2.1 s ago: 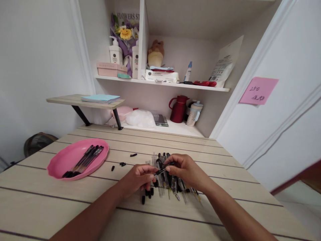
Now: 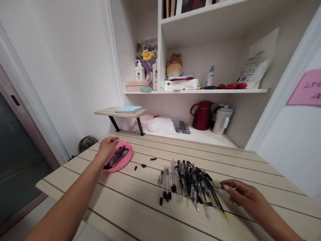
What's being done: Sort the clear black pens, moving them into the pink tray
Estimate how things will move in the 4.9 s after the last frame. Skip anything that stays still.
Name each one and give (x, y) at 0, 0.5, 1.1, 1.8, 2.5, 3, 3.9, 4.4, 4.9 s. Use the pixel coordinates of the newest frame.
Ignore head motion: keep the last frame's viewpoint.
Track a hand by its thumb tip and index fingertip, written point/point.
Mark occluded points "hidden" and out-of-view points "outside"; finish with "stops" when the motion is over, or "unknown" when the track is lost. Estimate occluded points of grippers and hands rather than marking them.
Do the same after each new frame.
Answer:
clear black pen: (162, 189) (162, 189) (162, 189) (161, 180) (169, 178) (177, 182) (180, 180) (173, 171) (161, 157)
black ink refill: hidden hidden (217, 196) (220, 200) (216, 182) (207, 169) (204, 166) (177, 168) (162, 148)
left hand: (120, 143)/(119, 142) (139, 167)/(142, 167) (166, 174)/(161, 173) (163, 167)/(159, 171) (175, 176)/(173, 175) (180, 182)/(181, 183) (180, 184)/(180, 182) (175, 175)/(176, 173) (161, 156)/(165, 154)
right hand: (224, 187)/(220, 187) (221, 189)/(217, 190) (220, 183)/(217, 185) (216, 187)/(221, 194) (212, 179)/(216, 181) (208, 166)/(209, 167) (203, 166)/(202, 166) (204, 161)/(203, 162) (211, 167)/(211, 169)

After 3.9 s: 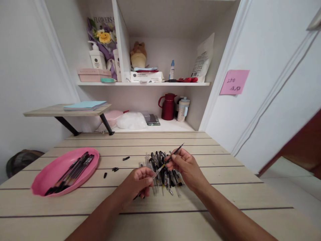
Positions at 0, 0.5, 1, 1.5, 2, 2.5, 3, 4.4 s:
clear black pen: (151, 179) (145, 173) (130, 161) (135, 164) (143, 169) stops
black ink refill: (173, 155) (149, 165) (132, 147) (139, 152) (148, 161) (149, 162) hidden hidden
black rubber pen grip: hidden hidden hidden (173, 155) (165, 149) (158, 152) (153, 159) (148, 161)
left hand: (153, 179)/(154, 176) (148, 173)/(149, 169) (131, 157)/(136, 152) (137, 160)/(142, 156) (145, 167)/(149, 165) (145, 167)/(149, 167) (146, 169)/(150, 171) (145, 167)/(147, 172)
right hand: (172, 156)/(171, 156) (172, 150)/(172, 151) (177, 153)/(178, 154) (177, 157)/(173, 157) (168, 152)/(166, 147) (161, 154)/(156, 146) (157, 160)/(152, 152) (146, 162)/(142, 168)

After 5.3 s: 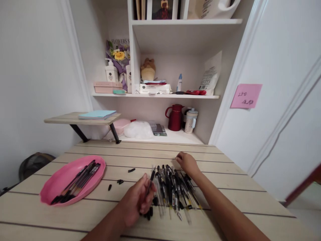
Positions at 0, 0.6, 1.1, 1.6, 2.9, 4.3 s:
clear black pen: (148, 189) (148, 184) (150, 184) (151, 182) (149, 180) (141, 179)
black rubber pen grip: (152, 175) (153, 174) (155, 176) (156, 175) (153, 173) (143, 166)
small silver pen tip: (176, 159) (161, 165) (160, 170) (159, 171) (156, 168) (145, 159)
left hand: (147, 176)/(155, 190) (151, 182)/(156, 175) (153, 183)/(159, 179) (155, 184)/(156, 175) (152, 181)/(155, 173) (143, 173)/(147, 174)
right hand: (177, 159)/(176, 161) (161, 165)/(158, 159) (160, 173)/(156, 164) (158, 170)/(159, 171) (156, 169)/(154, 167) (188, 175)/(191, 178)

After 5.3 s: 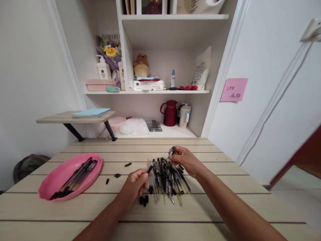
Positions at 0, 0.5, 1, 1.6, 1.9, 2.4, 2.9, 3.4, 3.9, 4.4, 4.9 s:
clear black pen: (145, 177) (146, 174) (146, 172) (117, 163) (73, 165) (75, 175) hidden hidden hidden hidden hidden
clear black pen cap: (172, 152) (156, 159) (152, 161) (124, 151) (83, 156) hidden hidden hidden hidden hidden hidden
black ink refill: hidden hidden hidden hidden hidden hidden (183, 179) (181, 178) (188, 174) stops
left hand: (149, 174)/(151, 177) (149, 174)/(151, 179) (149, 175)/(150, 179) (121, 162)/(122, 159) (77, 169)/(81, 165) (115, 168)/(118, 162) (119, 169)/(122, 165) (119, 170)/(121, 168) (132, 176)/(132, 181) (144, 178)/(139, 181) (142, 179)/(139, 183)
right hand: (170, 158)/(170, 154) (153, 166)/(154, 161) (148, 169)/(150, 169) (182, 166)/(184, 171) (190, 165)/(191, 169) (189, 167)/(191, 172) (189, 168)/(189, 172) (184, 178)/(186, 180) (187, 174)/(189, 177) (187, 170)/(190, 173) (187, 170)/(190, 172)

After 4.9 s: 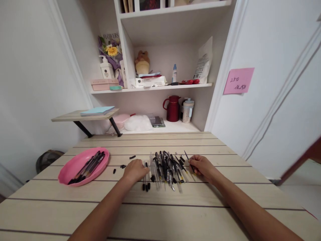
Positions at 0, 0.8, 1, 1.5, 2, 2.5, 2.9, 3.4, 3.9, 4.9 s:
clear black pen: (146, 179) (156, 171) (151, 164) (150, 160) (149, 162) (143, 162) (128, 154) (131, 157) (144, 165) (144, 166)
black ink refill: (190, 163) (173, 148) (168, 140) (166, 137) (162, 140) (143, 150) (126, 142) (133, 144) (150, 155) hidden
black rubber pen grip: hidden hidden hidden hidden hidden hidden hidden (183, 156) (158, 141) (150, 152)
left hand: (145, 170)/(143, 173) (160, 170)/(158, 168) (153, 165)/(152, 163) (151, 163)/(150, 161) (152, 163)/(149, 161) (143, 158)/(145, 156) (130, 151)/(128, 148) (132, 151)/(134, 149) (146, 160)/(149, 160) (147, 161)/(147, 160)
right hand: (188, 161)/(190, 163) (174, 149)/(173, 149) (168, 138)/(167, 138) (166, 135)/(166, 136) (160, 139)/(160, 141) (172, 135)/(171, 137) (184, 156)/(187, 159) (184, 156)/(185, 160) (160, 140)/(160, 139) (149, 153)/(149, 155)

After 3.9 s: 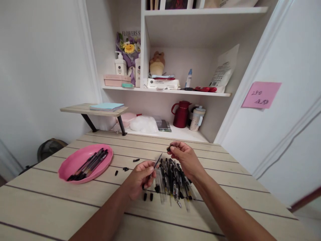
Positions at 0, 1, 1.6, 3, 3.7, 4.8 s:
clear black pen: (151, 172) (152, 174) (131, 159) (147, 170) (152, 171) (153, 171)
black rubber pen grip: (170, 148) (159, 159) (135, 146) (153, 160) (157, 165) (159, 165)
small silver pen tip: hidden hidden hidden (189, 161) (161, 160) (161, 162)
left hand: (154, 167)/(156, 167) (155, 168)/(154, 167) (133, 150)/(138, 148) (150, 163)/(154, 168) (155, 167)/(158, 172) (157, 168)/(156, 178)
right hand: (172, 147)/(171, 145) (159, 161)/(158, 162) (168, 153)/(166, 153) (191, 163)/(188, 163) (162, 160)/(162, 158) (161, 161)/(159, 161)

